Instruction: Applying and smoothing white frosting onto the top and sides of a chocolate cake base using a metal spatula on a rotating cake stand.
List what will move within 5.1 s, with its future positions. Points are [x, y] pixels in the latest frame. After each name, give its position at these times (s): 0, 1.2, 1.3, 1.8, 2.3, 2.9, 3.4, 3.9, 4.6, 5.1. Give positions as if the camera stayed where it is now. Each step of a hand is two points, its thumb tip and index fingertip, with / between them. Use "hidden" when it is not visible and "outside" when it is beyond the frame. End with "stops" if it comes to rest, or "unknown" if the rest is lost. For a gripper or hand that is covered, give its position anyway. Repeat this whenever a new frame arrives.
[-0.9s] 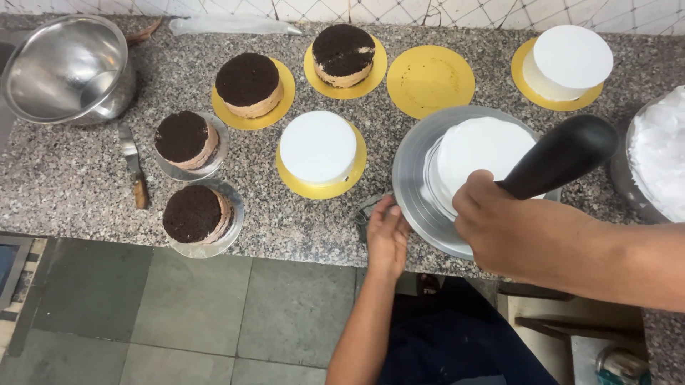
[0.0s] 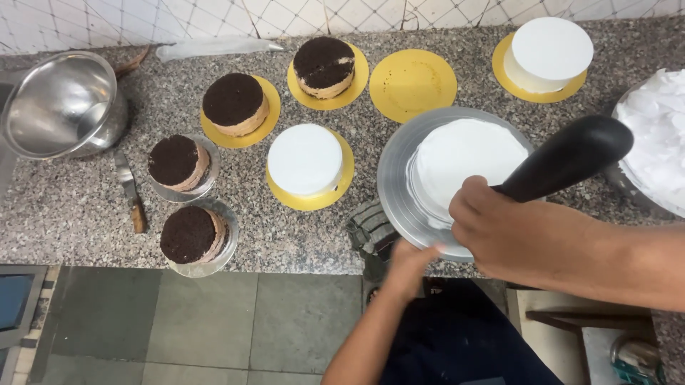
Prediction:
metal spatula with black handle: [546, 171] [663, 228] outside [653, 314] [645, 256] [643, 255] [605, 304] [558, 277] [552, 270] [552, 271]
round metal cake turntable: [460, 184] [447, 189] [443, 185] [436, 185] [440, 179] [435, 176] [436, 179] [434, 182] [446, 181] [448, 182]
white frosted cake: [468, 168] [447, 177] [441, 173] [431, 172] [432, 165] [428, 163] [428, 167] [428, 172] [442, 170] [444, 170]
left hand: [426, 236]/[421, 218] [381, 158]/[386, 157] [387, 136]/[389, 138] [413, 116]/[415, 125] [400, 122]/[401, 131] [395, 119]/[397, 127] [396, 118]/[399, 117] [380, 256]/[370, 245] [457, 279]/[446, 256] [432, 244]/[415, 237]
right hand: [518, 236]/[517, 220] outside outside [639, 312]/[665, 284] [629, 236]/[659, 212] [656, 249]/[639, 250] [615, 305]/[597, 300] [555, 268]/[551, 240] [549, 260]/[544, 231] [550, 263]/[545, 233]

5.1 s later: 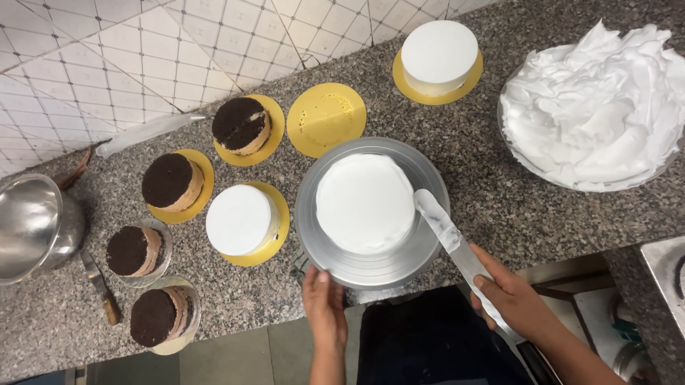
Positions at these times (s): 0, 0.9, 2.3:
metal spatula with black handle: [479, 283] [483, 286] [570, 267]
left hand: [365, 283]/[357, 276] [401, 311]/[398, 300] [351, 277]/[323, 254]
right hand: [472, 278]/[469, 243] [475, 281]/[473, 246] [551, 271]/[576, 236]

